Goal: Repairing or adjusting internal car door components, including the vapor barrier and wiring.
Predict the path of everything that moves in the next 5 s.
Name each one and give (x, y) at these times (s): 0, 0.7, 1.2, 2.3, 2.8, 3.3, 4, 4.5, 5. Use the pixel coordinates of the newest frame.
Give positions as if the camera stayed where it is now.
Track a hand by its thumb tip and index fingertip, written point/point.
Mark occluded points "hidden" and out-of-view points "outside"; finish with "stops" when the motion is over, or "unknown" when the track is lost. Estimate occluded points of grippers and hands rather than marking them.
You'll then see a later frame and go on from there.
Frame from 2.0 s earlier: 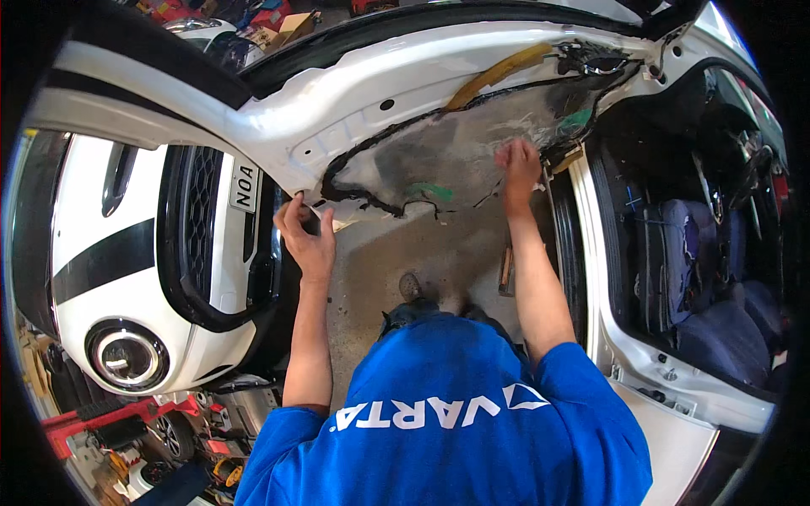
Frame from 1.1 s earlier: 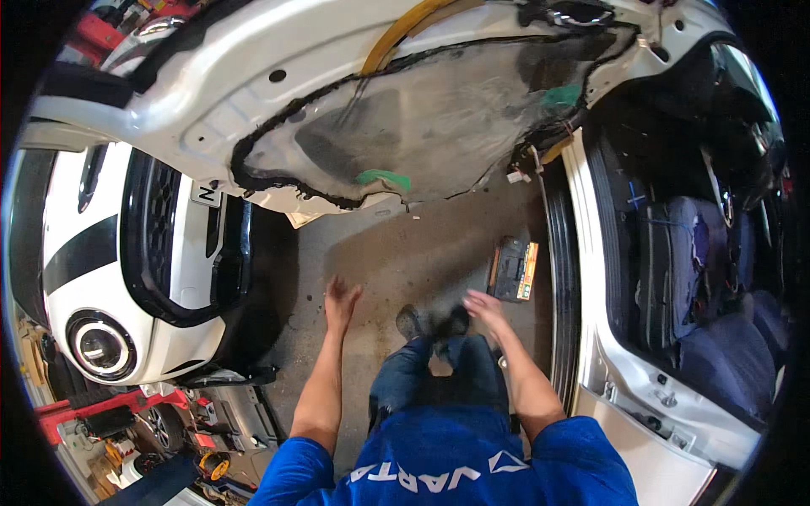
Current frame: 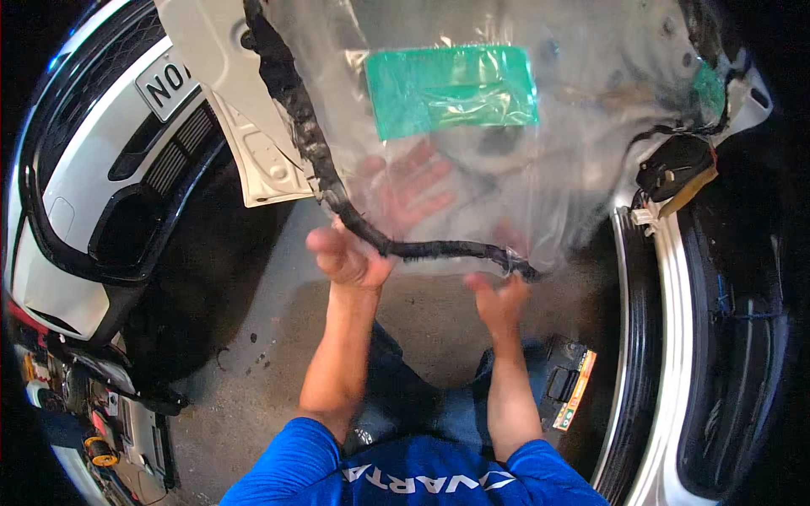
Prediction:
translucent plastic vapor barrier: (487, 82) (525, 56) (542, 57) (640, 7) (635, 22) (626, 25) (509, 28) (518, 14) (508, 26)
black wire with white connector: (461, 223) (461, 223) (461, 223) (461, 223) (461, 223) (461, 223) (465, 256) (419, 224) (451, 249)
left hand: (313, 242)/(389, 139) (405, 258)/(411, 201) (343, 296)/(352, 203) (644, 297)/(675, 218) (610, 290)/(640, 212) (600, 318)/(632, 261) (406, 225)/(405, 198) (375, 151)/(359, 164) (372, 173)/(370, 162)
right hand: (465, 270)/(507, 232) (457, 237)/(446, 218) (418, 156)/(437, 126) (448, 120)/(471, 98) (434, 81)/(437, 79) (525, 120)/(521, 113) (476, 227)/(467, 218) (428, 209)/(430, 191) (468, 244)/(453, 219)

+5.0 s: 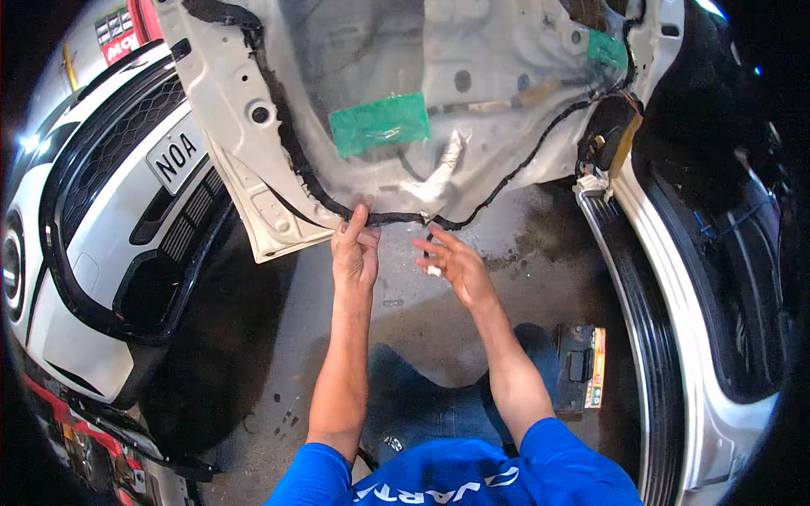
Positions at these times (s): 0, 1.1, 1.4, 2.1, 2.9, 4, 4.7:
translucent plastic vapor barrier: (430, 76) (444, 69) (441, 73) (464, 68) (444, 66) (448, 49) (448, 49)
black wire with white connector: (429, 249) (440, 239) (444, 254) (442, 250) hidden hidden (478, 232)
left hand: (359, 211)/(355, 204) (402, 208)/(388, 195) (298, 217)/(339, 179) (438, 156)/(426, 133) (390, 155)/(385, 153) (377, 166)/(367, 155) (362, 156)/(357, 146)
right hand: (445, 250)/(430, 236) (450, 220)/(448, 224) (457, 229)/(450, 230) (433, 267)/(437, 253) (428, 204)/(429, 179) (471, 160)/(469, 155) (465, 174)/(466, 166)

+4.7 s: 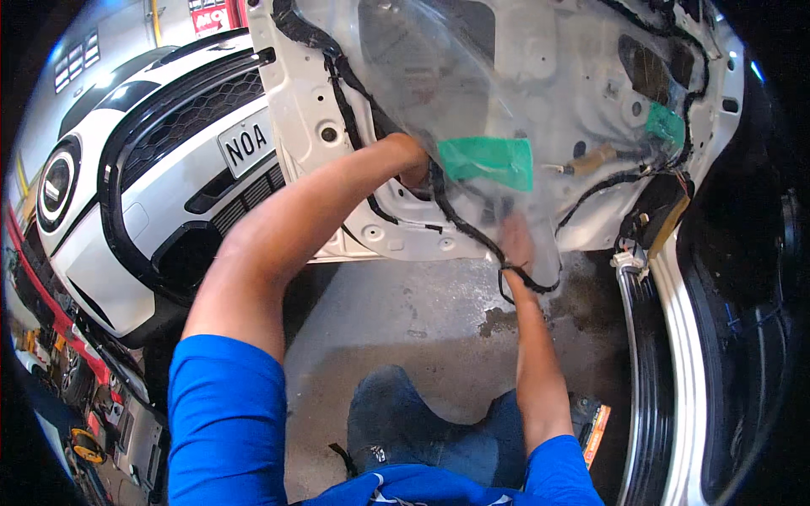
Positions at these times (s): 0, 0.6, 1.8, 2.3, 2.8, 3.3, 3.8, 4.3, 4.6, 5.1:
translucent plastic vapor barrier: (506, 108) (506, 108) (520, 113) (498, 104) (494, 100) (468, 82) (486, 75) (488, 90) (484, 96) (488, 85)
black wire with white connector: (502, 285) hidden (503, 285) (459, 289) (469, 291) stops
left hand: (413, 186)/(411, 176) (425, 103)/(444, 81) (424, 131)/(434, 110) (365, 204)/(362, 203) (407, 219)/(403, 201) (310, 41)/(296, 46) outside (299, 4)/outside (289, 5)/outside outside
right hand: (507, 225)/(510, 217) (492, 242)/(494, 231) (489, 249)/(489, 244) (453, 281)/(462, 270) (456, 277)/(445, 249) (471, 302)/(468, 275) (516, 317)/(516, 285) (403, 228)/(405, 222) (406, 233)/(407, 227) (406, 231)/(409, 228)

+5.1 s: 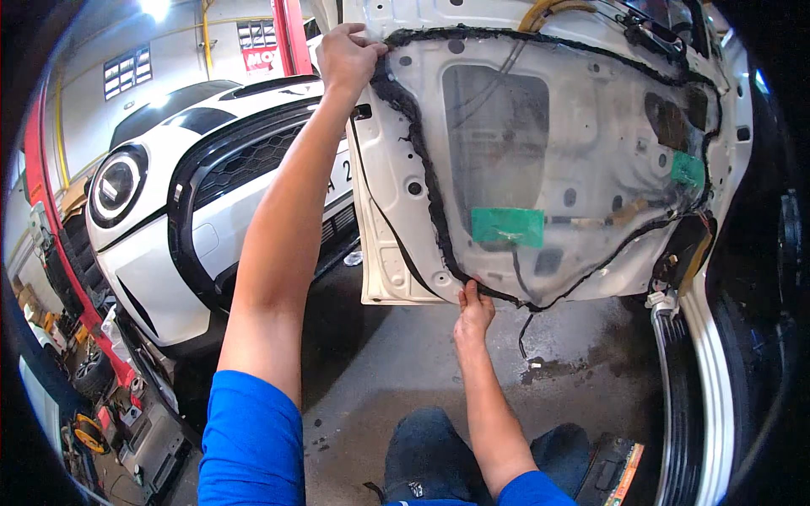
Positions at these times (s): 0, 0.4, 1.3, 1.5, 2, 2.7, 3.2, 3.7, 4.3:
translucent plastic vapor barrier: (551, 158) (547, 158) (548, 172) (552, 179) (548, 186) (541, 180) (535, 179) (543, 186) (546, 192)
left hand: (382, 45)/(362, 31) (361, 42)/(340, 30) (441, 200)/(454, 161) (442, 203)/(452, 162) (434, 220)/(459, 189) (497, 300)/(495, 298) (500, 287)/(497, 288) (517, 289)/(517, 269) (526, 309)/(528, 301)
right hand: (470, 280)/(472, 277) (468, 277)/(469, 273) (461, 279)/(462, 276) (464, 277)/(465, 276) (528, 310)/(510, 303) (535, 306)/(536, 307) (529, 302)/(533, 301) (544, 318)/(547, 316) (580, 305)/(575, 299)

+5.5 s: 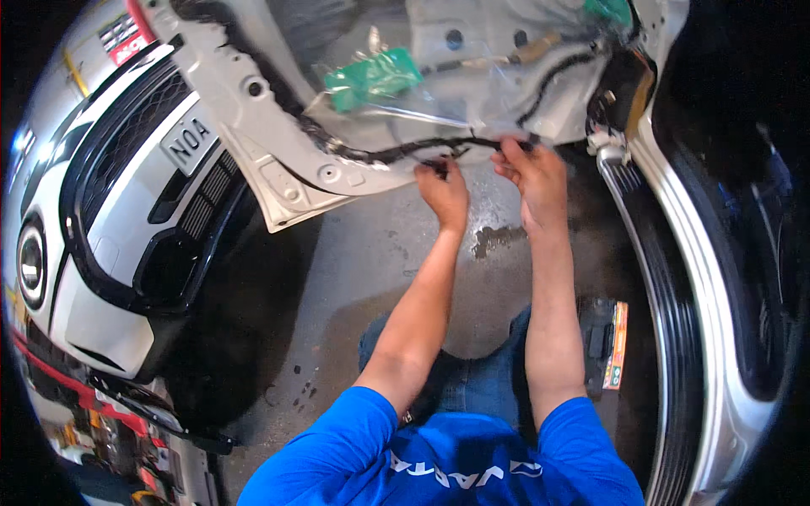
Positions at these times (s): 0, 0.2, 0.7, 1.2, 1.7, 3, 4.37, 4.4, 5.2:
translucent plastic vapor barrier: (418, 57) (406, 62) (406, 65) (411, 57) (414, 50) (401, 45) stops
black wire with white connector: (437, 168) (393, 176) (375, 178) (306, 229) (322, 178) (303, 231) (295, 232) (294, 241) (399, 238)
left hand: (451, 162)/(441, 164) (390, 172)/(386, 171) (355, 188)/(349, 184) (341, 188)/(343, 177) (329, 183)/(323, 180) (329, 183)/(324, 186) (322, 195)/(324, 187) (321, 197)/(324, 188) (301, 166)/(286, 153)
right hand: (509, 141)/(502, 137) (500, 118)/(491, 116) (497, 116)/(489, 111) (512, 105)/(501, 99) (511, 119)/(503, 113) (379, 178)/(381, 174) (327, 189)/(336, 192) (325, 186)/(334, 191) (418, 187)/(426, 186)

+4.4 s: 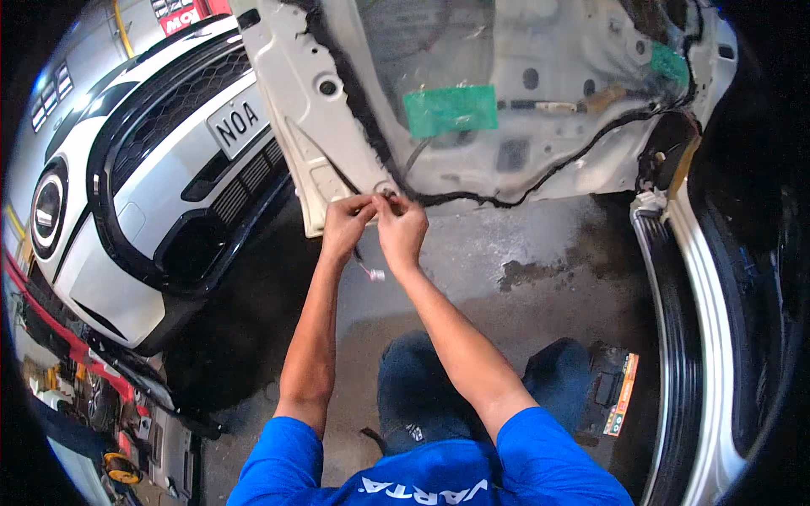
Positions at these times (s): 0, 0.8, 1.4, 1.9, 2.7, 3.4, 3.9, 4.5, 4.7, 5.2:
translucent plastic vapor barrier: (500, 72) (500, 72) (497, 114) (498, 109) (481, 103) (504, 95) (505, 87) (512, 83) (493, 82) (500, 65)
black wire with white connector: (358, 250) (462, 263) (469, 226) (445, 248) (434, 237) (425, 229) (441, 234) hidden hidden hidden
left hand: (375, 207)/(379, 199) (367, 174)/(353, 157) (422, 176)/(423, 173) (441, 202)/(436, 192) (468, 205)/(471, 204) (488, 221)/(489, 212) (486, 222)/(489, 219) (469, 240)/(450, 226) (424, 144)/(437, 126) (438, 118)/(451, 110)
right hand: (382, 198)/(389, 204) (472, 217)/(477, 217) (472, 198)/(475, 195) (467, 203)/(472, 199) (480, 210)/(469, 203) (481, 216)/(460, 215) (482, 212)/(476, 210) (460, 153)/(458, 148) (462, 145)/(463, 142) (450, 138)/(450, 134)

